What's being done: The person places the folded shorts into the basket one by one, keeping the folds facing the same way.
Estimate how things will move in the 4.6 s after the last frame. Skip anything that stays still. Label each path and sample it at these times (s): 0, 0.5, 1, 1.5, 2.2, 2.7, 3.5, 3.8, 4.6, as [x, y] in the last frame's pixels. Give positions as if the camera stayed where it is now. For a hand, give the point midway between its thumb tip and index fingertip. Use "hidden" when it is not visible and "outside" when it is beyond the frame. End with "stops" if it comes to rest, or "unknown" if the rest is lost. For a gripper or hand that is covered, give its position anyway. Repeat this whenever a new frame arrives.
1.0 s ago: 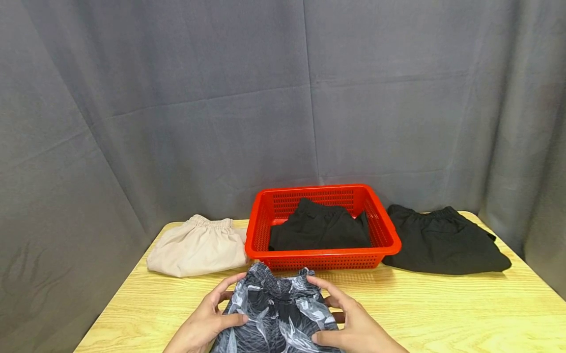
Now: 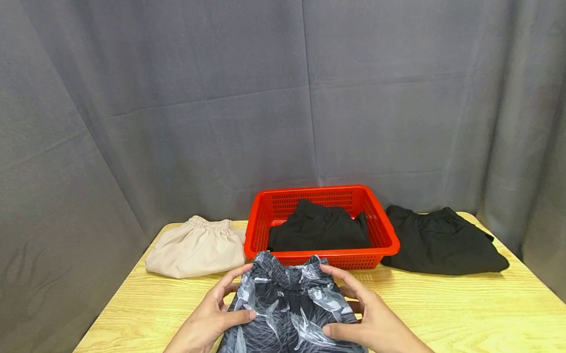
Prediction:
dark shark-print shorts: [289, 310] [295, 302] [300, 292] [302, 280] [308, 261] [313, 247] [316, 235] [319, 229] [319, 221]
left hand: [258, 282] [260, 270] [263, 257] [267, 245] [274, 229] [280, 218] [283, 210] [285, 206] [287, 198]
right hand: [321, 287] [327, 275] [332, 265] [333, 253] [338, 239] [342, 228] [344, 216] [347, 213] [347, 207]

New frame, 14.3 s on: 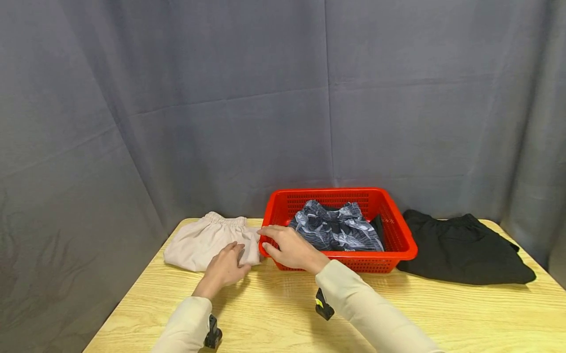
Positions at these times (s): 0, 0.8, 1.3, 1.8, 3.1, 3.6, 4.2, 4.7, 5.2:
beige shorts: [213, 242] [213, 242] [212, 248] [213, 260] [218, 291] stops
left hand: [249, 251] [248, 255] [249, 262] [249, 277] [248, 320] [254, 315] [254, 290] [242, 263] [209, 246]
right hand: [263, 234] [264, 237] [263, 237] [264, 237] [263, 239] [263, 239] [267, 237] [282, 236] [285, 256]

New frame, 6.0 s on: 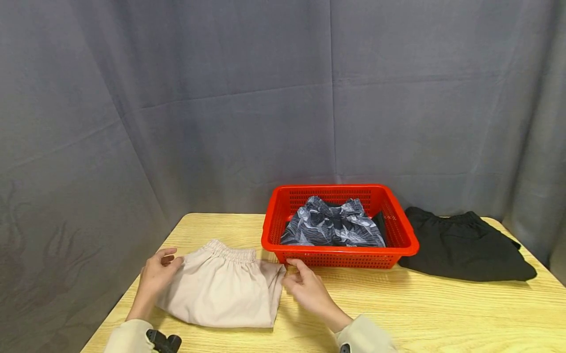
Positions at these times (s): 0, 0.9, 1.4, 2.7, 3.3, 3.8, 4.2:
left hand: [187, 250] [197, 256] [199, 256] [203, 258] [199, 257] [191, 254] unknown
right hand: [285, 265] [277, 274] [266, 273] [258, 284] [255, 291] [250, 286] unknown

